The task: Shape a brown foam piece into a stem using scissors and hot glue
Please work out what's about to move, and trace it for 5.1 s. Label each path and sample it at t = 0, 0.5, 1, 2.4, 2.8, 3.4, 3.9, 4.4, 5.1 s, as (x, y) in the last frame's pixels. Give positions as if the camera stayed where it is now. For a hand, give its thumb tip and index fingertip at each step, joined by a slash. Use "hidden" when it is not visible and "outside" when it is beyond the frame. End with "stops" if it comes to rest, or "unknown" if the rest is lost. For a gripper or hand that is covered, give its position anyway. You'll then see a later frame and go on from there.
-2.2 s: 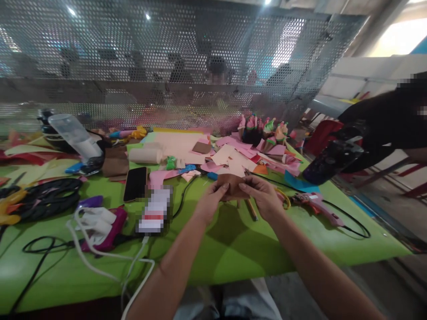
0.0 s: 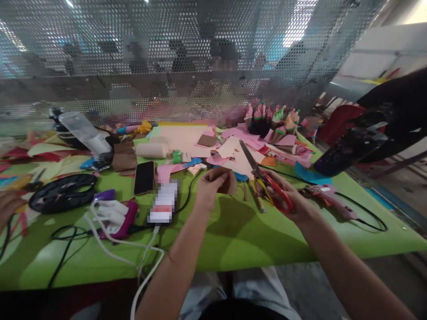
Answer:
brown foam piece: (224, 180) (225, 181) (225, 181) (225, 182) (225, 182) (225, 182) (225, 181) (229, 178) (236, 174)
red and yellow handled scissors: (264, 180) (254, 189) (252, 192) (251, 192) (252, 192) (253, 193) (267, 180) (287, 185) (287, 185)
left hand: (230, 174)/(224, 172) (231, 174)/(226, 173) (232, 175)/(228, 175) (229, 175)/(227, 175) (229, 176)/(227, 175) (230, 176)/(227, 175) (226, 174)/(224, 173) (228, 176)/(226, 172) (234, 177)/(231, 176)
right hand: (263, 188)/(256, 173) (248, 198)/(240, 184) (244, 201)/(238, 191) (245, 198)/(237, 190) (244, 200)/(236, 189) (243, 200)/(237, 190) (264, 181)/(263, 170) (245, 175)/(242, 172) (240, 173)/(242, 174)

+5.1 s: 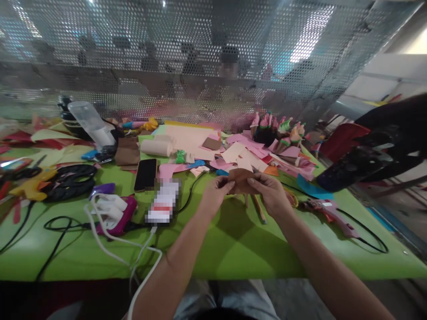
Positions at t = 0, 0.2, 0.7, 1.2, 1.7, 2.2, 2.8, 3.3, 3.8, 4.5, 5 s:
left hand: (238, 182)/(235, 182) (239, 183)/(235, 181) (236, 183)/(234, 181) (235, 181)/(235, 179) (239, 185)/(244, 179) (234, 186)/(242, 173) (235, 187)/(241, 175) (234, 184)/(236, 179) (234, 182)/(231, 185) (232, 185)/(231, 187) (236, 179)/(234, 190)
right hand: (245, 179)/(246, 181) (247, 179)/(246, 180) (253, 184)/(244, 174) (247, 189)/(243, 183) (250, 177)/(253, 182) (249, 177)/(250, 184) (253, 175)/(251, 181) (253, 177)/(251, 180) stops

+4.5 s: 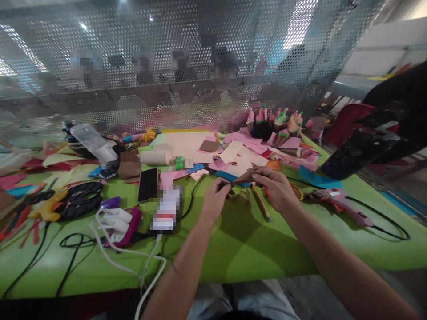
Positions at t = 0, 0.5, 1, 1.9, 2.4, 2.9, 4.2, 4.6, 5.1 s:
brown foam piece: (245, 176) (244, 179) (247, 177) (244, 180) (245, 178) (245, 179) (238, 186) (238, 186) (242, 176)
left hand: (231, 186)/(231, 188) (234, 180)/(234, 191) (234, 185)/(232, 196) (235, 187)/(235, 191) (232, 187)/(234, 191) (239, 185)/(235, 194) (240, 191)/(243, 190) (239, 190)/(240, 196) (233, 182)/(236, 178)
right hand: (251, 176)/(250, 177) (250, 177)/(247, 179) (252, 176)/(249, 179) (250, 176)/(250, 181) (251, 175)/(253, 181) (249, 175)/(248, 181) (244, 181)/(246, 186) (243, 181)/(246, 186) (246, 178)/(245, 182)

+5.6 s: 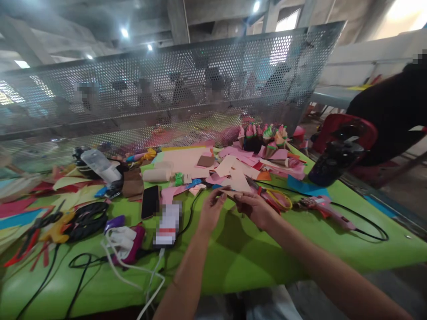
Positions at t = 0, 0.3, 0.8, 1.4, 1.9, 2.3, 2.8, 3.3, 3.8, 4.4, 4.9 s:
brown foam piece: (230, 194) (227, 195) (225, 196) (230, 199) (229, 201) (231, 202) (229, 200) (233, 198) (234, 198) (232, 192) (250, 222)
left hand: (228, 193)/(230, 188) (224, 190)/(226, 190) (221, 191)/(222, 190) (227, 193)/(227, 193) (223, 192)/(223, 194) (229, 197)/(225, 197) (221, 192)/(220, 198) (223, 194)/(220, 201) (227, 197)/(225, 206) (223, 192)/(219, 205) (227, 217)/(228, 220)
right hand: (235, 197)/(236, 199) (233, 200)/(235, 202) (233, 197)/(235, 192) (231, 200)/(235, 202) (232, 201)/(234, 203) (231, 202)/(234, 204) (232, 199)/(236, 201) (234, 196)/(236, 197) (235, 199)/(238, 199) (235, 198)/(244, 204) (257, 228)/(266, 241)

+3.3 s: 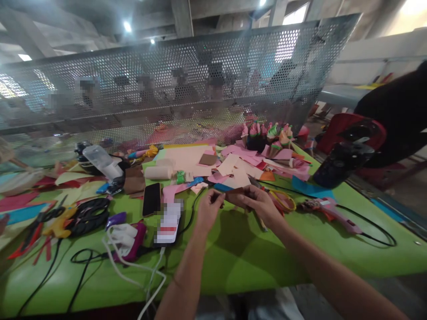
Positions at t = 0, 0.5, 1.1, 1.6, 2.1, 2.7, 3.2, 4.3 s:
brown foam piece: (236, 197) (236, 198) (235, 191) (252, 223) (248, 239) (251, 241) (248, 236) (245, 241)
pink hot glue gun: (333, 212) (333, 212) (333, 212) (333, 212) (333, 212) (333, 212) (333, 212) (359, 208)
left hand: (226, 194)/(222, 200) (229, 196)/(227, 206) (226, 192)/(222, 205) (229, 217)/(230, 220) (257, 271)/(252, 243) (244, 255)/(250, 245) (238, 252)/(250, 241) (240, 252)/(245, 245)
right hand: (236, 196)/(239, 197) (238, 199)/(241, 198) (239, 198)/(247, 204) (260, 229)/(269, 242) (260, 247)/(271, 259) (266, 223)/(257, 217) (267, 245)/(254, 237) (360, 224)/(359, 214)

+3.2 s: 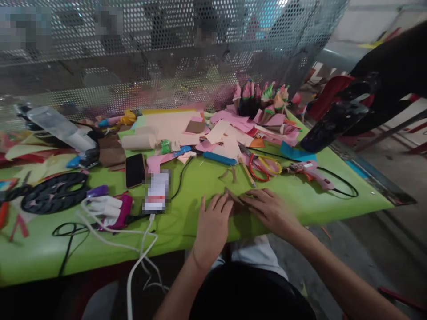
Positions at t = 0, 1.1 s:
pink hot glue gun: (313, 172) (335, 167)
right hand: (250, 205)/(239, 199) (332, 180)/(333, 173)

